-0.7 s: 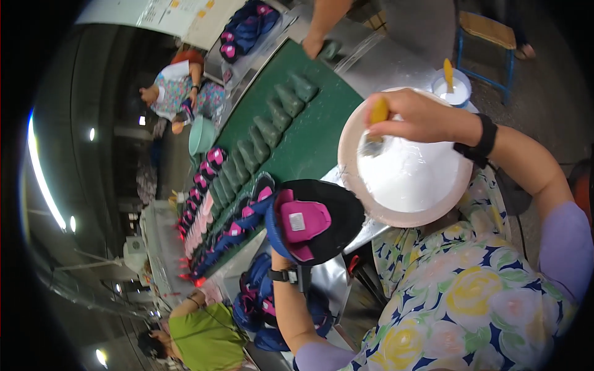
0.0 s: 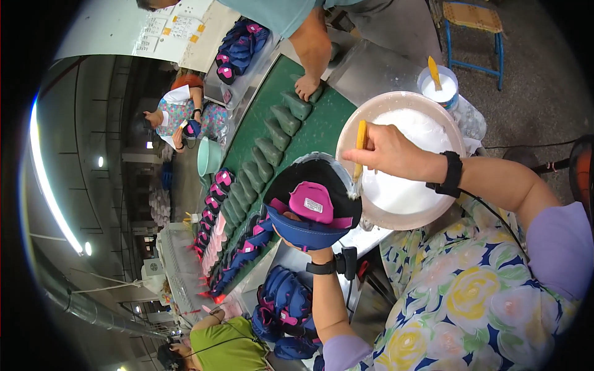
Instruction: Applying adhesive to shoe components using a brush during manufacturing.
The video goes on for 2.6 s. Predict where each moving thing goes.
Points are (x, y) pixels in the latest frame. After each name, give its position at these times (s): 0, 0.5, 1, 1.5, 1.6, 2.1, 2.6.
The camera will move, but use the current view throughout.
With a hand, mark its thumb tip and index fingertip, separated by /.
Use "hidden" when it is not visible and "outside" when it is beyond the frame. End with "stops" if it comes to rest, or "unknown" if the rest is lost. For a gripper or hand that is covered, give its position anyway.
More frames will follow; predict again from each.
navy shoe upper with pink lining: (312, 203) (330, 211) (349, 219) (349, 223) (342, 219) (312, 212) (284, 206)
yellow-handled glue brush: (358, 158) (355, 156) (341, 177) (347, 175) (362, 172) (362, 166) (398, 144)
right hand: (348, 157)/(362, 151) (350, 167)/(354, 153) (343, 197)/(342, 182) (351, 189)/(351, 177) (364, 185)/(363, 173) (359, 170)/(361, 163) (398, 132)/(397, 130)

